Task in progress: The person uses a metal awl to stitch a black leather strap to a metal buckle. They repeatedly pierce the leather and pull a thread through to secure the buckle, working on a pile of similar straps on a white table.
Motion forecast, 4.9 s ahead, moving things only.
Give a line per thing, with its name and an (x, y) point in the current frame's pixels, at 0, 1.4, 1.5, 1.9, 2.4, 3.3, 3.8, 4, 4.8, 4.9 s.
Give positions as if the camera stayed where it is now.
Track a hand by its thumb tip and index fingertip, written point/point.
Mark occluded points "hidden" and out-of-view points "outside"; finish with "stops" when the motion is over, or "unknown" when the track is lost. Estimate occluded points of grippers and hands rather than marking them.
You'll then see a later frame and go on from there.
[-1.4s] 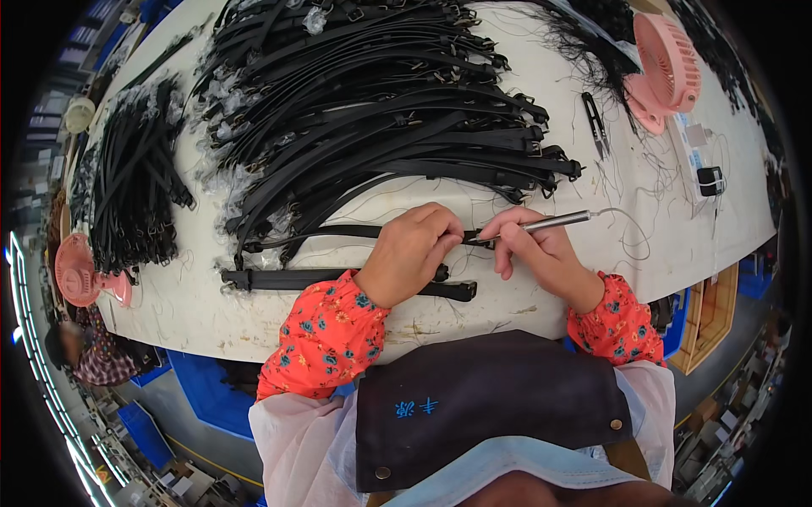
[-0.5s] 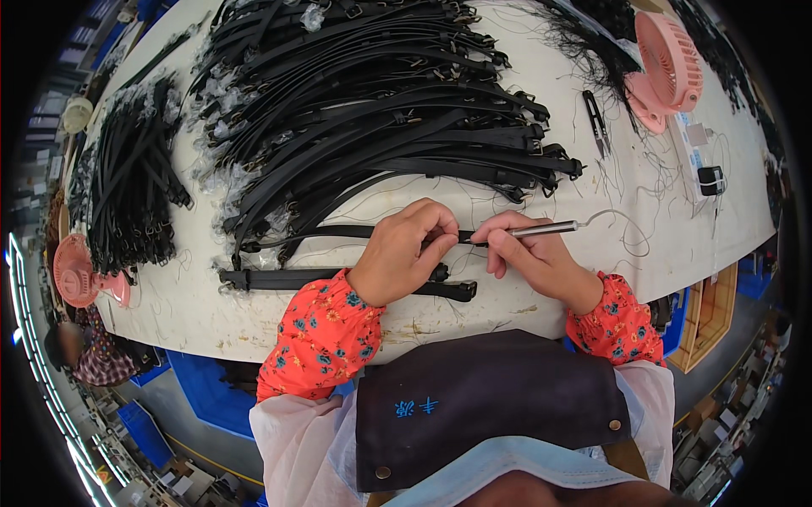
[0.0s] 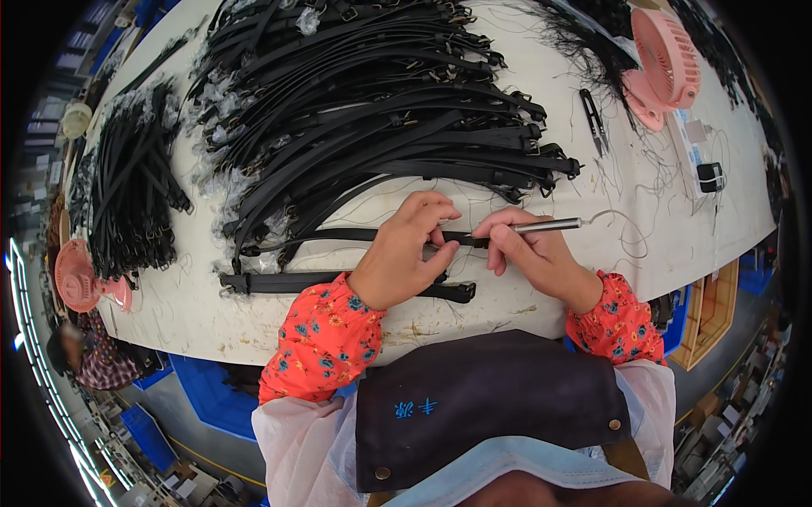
corded metal awl tool: (533, 227) (551, 226) (555, 226) (567, 224) (577, 215) (546, 229) (537, 227) (552, 219) (522, 235) (522, 235)
black leather strap with buckle: (368, 234) (352, 267) stops
black leather strap with buckle: hidden (370, 141) (370, 141) (367, 145) (379, 154) (360, 248) stops
left hand: (450, 242)/(455, 224) (438, 271)/(448, 254) (421, 210)/(432, 187) (349, 168)/(353, 148) (365, 178)/(366, 157) (451, 245)/(458, 219) (443, 236)/(445, 229) (452, 246)/(458, 238) (441, 243)/(440, 237) (442, 244)/(439, 238)
right hand: (496, 230)/(477, 238) (513, 222)/(492, 215) (516, 218)/(494, 209) (533, 211)/(509, 196) (553, 201)/(531, 180) (514, 222)/(492, 206) (505, 231)/(484, 229) (522, 216)/(496, 216) (491, 239)/(473, 242) (491, 239)/(473, 242)

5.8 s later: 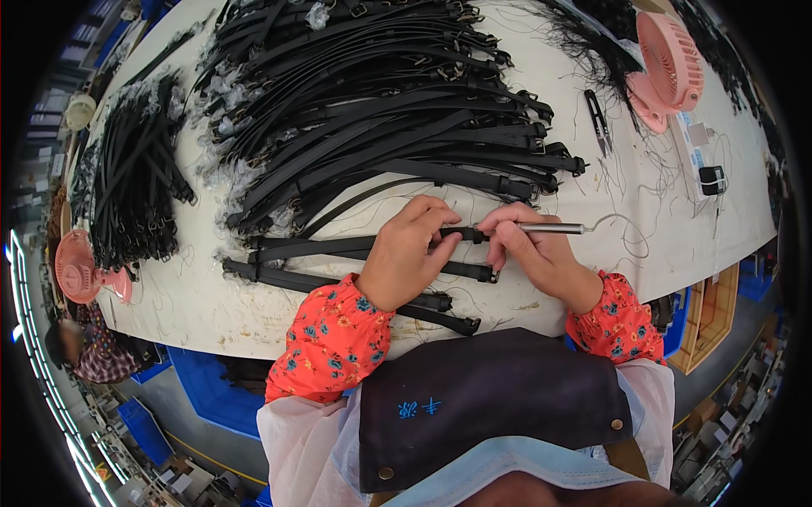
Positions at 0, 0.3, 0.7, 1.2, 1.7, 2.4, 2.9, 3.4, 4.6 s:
left hand: (452, 236)/(456, 220) (447, 231)/(449, 224) (445, 238)/(443, 234) (446, 241)/(446, 235) (436, 236)/(439, 233) (446, 243)/(453, 231) (445, 247)/(452, 240) (446, 245)/(449, 238) (450, 237)/(455, 231)
right hand: (501, 228)/(481, 230) (501, 228)/(481, 230) (494, 233)/(476, 236) (494, 232)/(476, 237) (509, 224)/(486, 225) (501, 236)/(484, 248) (499, 237)/(480, 248) (496, 238)/(478, 246) (498, 232)/(479, 240)

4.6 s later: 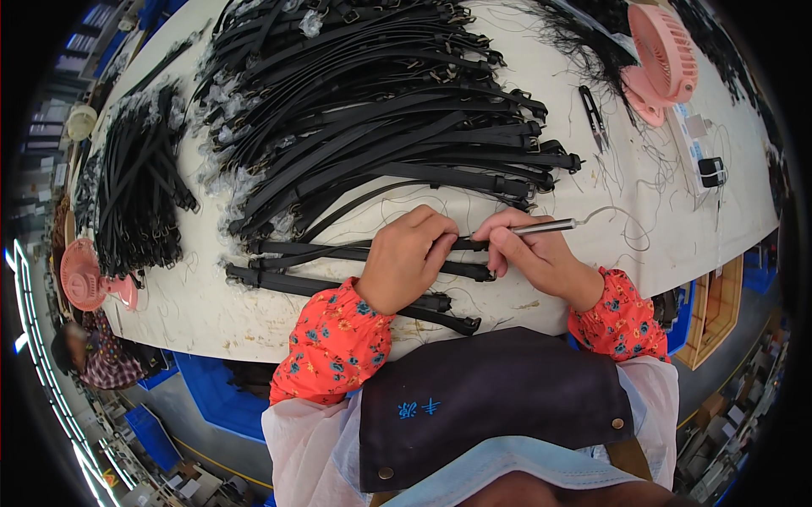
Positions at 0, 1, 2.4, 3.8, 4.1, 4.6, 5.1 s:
corded metal awl tool: (528, 229) (570, 226) (569, 240) stops
black leather strap with buckle: (363, 243) (359, 251) (337, 282) stops
black leather strap with buckle: (391, 186) (391, 186) (399, 221) (402, 225) stops
left hand: (449, 238)/(453, 232) (455, 262)/(457, 251) (494, 249)/(500, 227) (488, 231)/(485, 225) (488, 232)/(485, 227) (493, 240)/(495, 226) (490, 247)/(492, 239)
right hand: (495, 232)/(477, 240) (533, 216)/(509, 211) (547, 242)/(544, 216) (537, 240)/(519, 243) unknown

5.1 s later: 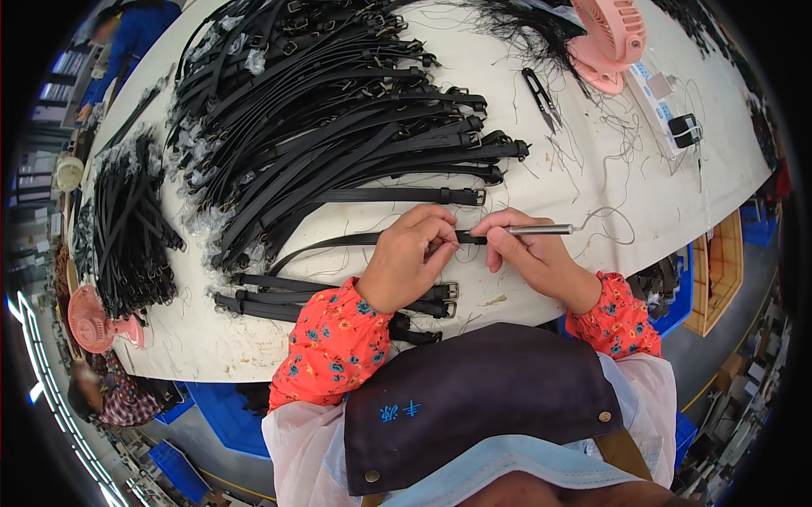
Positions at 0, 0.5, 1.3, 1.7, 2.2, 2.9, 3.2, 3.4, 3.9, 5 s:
corded metal awl tool: (524, 229) (527, 230) (542, 225) (539, 225) (532, 226) (528, 229) (528, 229) (528, 229) (529, 228) (536, 225)
black leather strap with buckle: (368, 238) (368, 239) (364, 257) (369, 249) stops
left hand: (451, 247)/(452, 240) (449, 246)/(450, 237) (448, 259)/(450, 248) (453, 246)/(456, 238) (450, 240)/(452, 235) (451, 240)/(453, 234) (450, 239)/(451, 234) (447, 237)/(448, 230) (449, 233)/(454, 226) (455, 238)/(452, 214)
right hand: (491, 234)/(476, 234) (493, 234)/(477, 233) (510, 224)/(488, 222) (506, 229)/(487, 232) (500, 230)/(482, 236) (494, 233)/(479, 238) (495, 234)/(479, 238) (496, 235)/(479, 239) (496, 231)/(480, 233) (503, 227)/(484, 226)

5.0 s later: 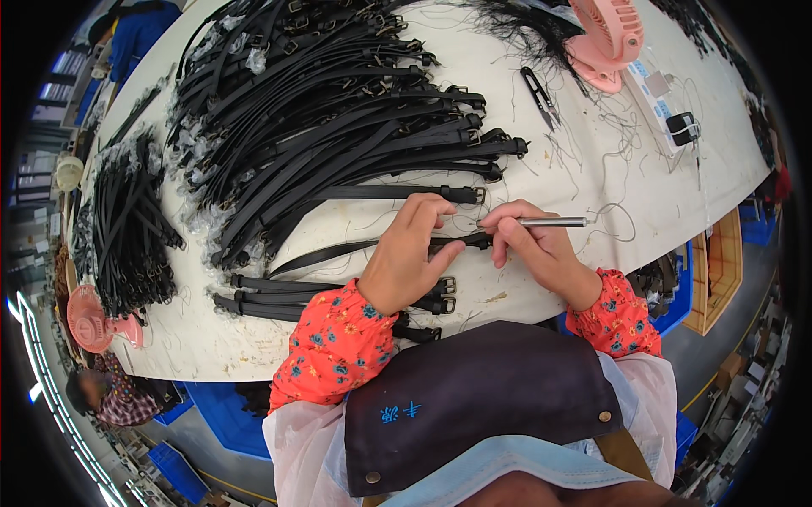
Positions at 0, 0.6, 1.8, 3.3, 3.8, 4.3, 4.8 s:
corded metal awl tool: (535, 222) (530, 231) (523, 231) (528, 239) stops
left hand: (455, 236)/(452, 211) (440, 249)/(446, 247) stops
right hand: (503, 224)/(484, 223) (497, 235)/(480, 239) (490, 236)/(478, 241) (492, 244)/(479, 247) stops

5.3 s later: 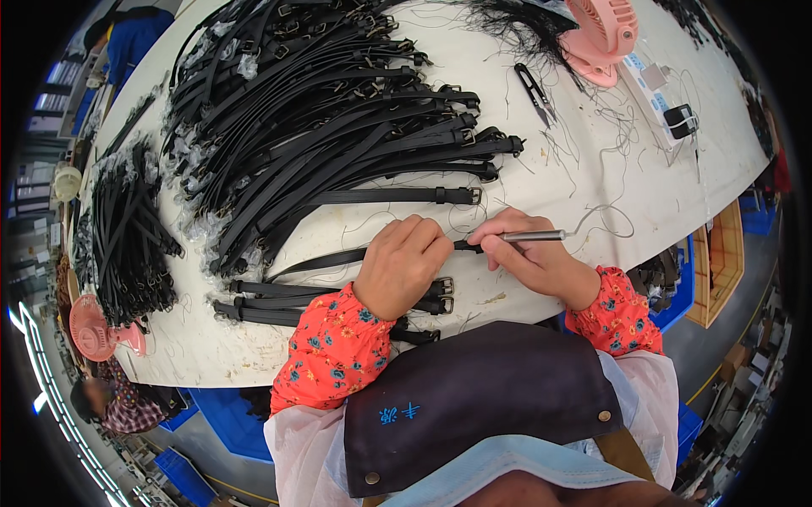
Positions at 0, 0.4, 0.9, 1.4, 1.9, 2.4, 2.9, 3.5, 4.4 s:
corded metal awl tool: (518, 237) (518, 237) (505, 251) (517, 235) (498, 264) (489, 226) (498, 210) (485, 237) (491, 236)
black leather strap with buckle: (359, 255) (359, 255) (412, 268) (402, 274) (358, 312) stops
black leather strap with buckle: (362, 195) (362, 195) (362, 195) (362, 195) (362, 195) (340, 208) (343, 211) (352, 250) (378, 248)
left hand: (438, 249)/(440, 248) (438, 249)/(440, 248) (438, 262)/(445, 232) (392, 252)/(395, 247) (340, 272)/(332, 264) (421, 228)/(427, 204) (291, 196)/(283, 193) (342, 255)/(333, 229) (383, 258)/(384, 234)
right hand: (485, 243)/(473, 243) (485, 243)/(474, 240) (475, 258)/(471, 238) (479, 237)/(480, 222) (470, 261)/(467, 253) (476, 223)/(468, 213) (483, 215)/(478, 200) (471, 239)/(462, 231) (472, 242)/(465, 229)

